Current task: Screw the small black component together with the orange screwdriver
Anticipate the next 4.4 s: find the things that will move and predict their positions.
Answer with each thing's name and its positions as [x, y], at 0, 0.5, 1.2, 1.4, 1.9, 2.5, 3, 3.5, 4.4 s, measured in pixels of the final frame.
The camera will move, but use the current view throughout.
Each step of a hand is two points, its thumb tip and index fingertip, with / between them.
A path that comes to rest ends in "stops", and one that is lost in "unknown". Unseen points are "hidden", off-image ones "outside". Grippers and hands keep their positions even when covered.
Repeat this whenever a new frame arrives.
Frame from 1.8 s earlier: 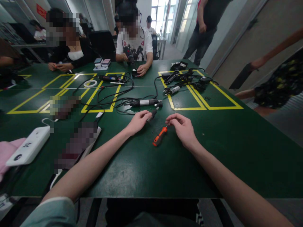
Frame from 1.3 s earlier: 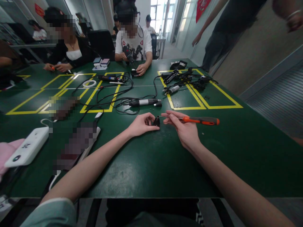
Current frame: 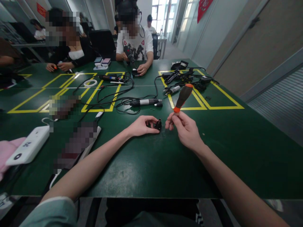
orange and black screwdriver: [180, 102] [177, 109] [174, 109] [175, 109] [175, 111] [174, 107] [171, 109] stops
right hand: [171, 115]/[167, 121] [165, 118]/[161, 121] [165, 119]/[159, 122] [165, 119]/[160, 121] [161, 121]/[164, 121] [165, 118]/[166, 118] [163, 118]/[164, 119] [163, 117]/[165, 118] [163, 117]/[164, 116]

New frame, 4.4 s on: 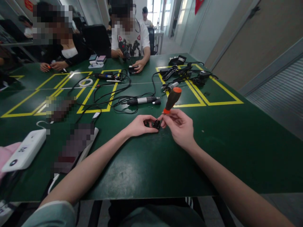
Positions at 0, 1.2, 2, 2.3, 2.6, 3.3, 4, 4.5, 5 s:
left hand: [160, 132]/[158, 125] [156, 122]/[157, 126] stops

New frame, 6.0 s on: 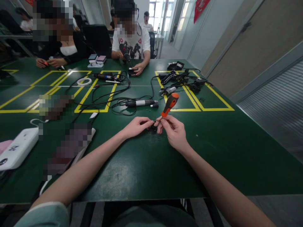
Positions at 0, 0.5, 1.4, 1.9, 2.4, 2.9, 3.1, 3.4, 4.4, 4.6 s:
orange and black screwdriver: [167, 108] [166, 110] [167, 111] [170, 109] [169, 108] [167, 111] [167, 110] [173, 114] [169, 112] [165, 110]
right hand: [161, 119]/[158, 122] [160, 120]/[158, 123] [158, 120]/[159, 120] [158, 120]/[161, 114] [161, 118]/[160, 109] [158, 122]/[157, 114] [159, 121]/[161, 109] [158, 121]/[158, 113] [155, 123]/[161, 121] [157, 121]/[155, 123]

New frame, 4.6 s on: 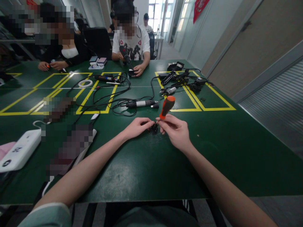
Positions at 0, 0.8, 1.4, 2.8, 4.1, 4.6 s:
right hand: [158, 122]/[156, 124] [158, 122]/[159, 121] [160, 120]/[158, 123] [161, 120]/[164, 119] [162, 119]/[160, 120] [161, 119]/[161, 117]

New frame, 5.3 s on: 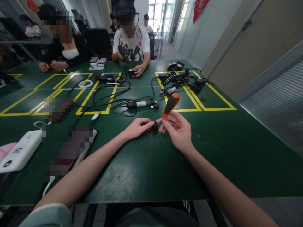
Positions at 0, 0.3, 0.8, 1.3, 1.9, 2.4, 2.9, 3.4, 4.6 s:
orange and black screwdriver: [168, 108] [170, 111] [175, 113] [168, 112] [172, 113] [167, 112] [169, 114] [172, 114] [168, 113]
right hand: [162, 121]/[163, 114] [158, 123]/[161, 116] [161, 121]/[161, 115] [160, 122]/[159, 116] [159, 122]/[158, 116] [160, 123]/[161, 116] [160, 124]/[161, 121] [160, 123]/[160, 117] [158, 124]/[160, 117]

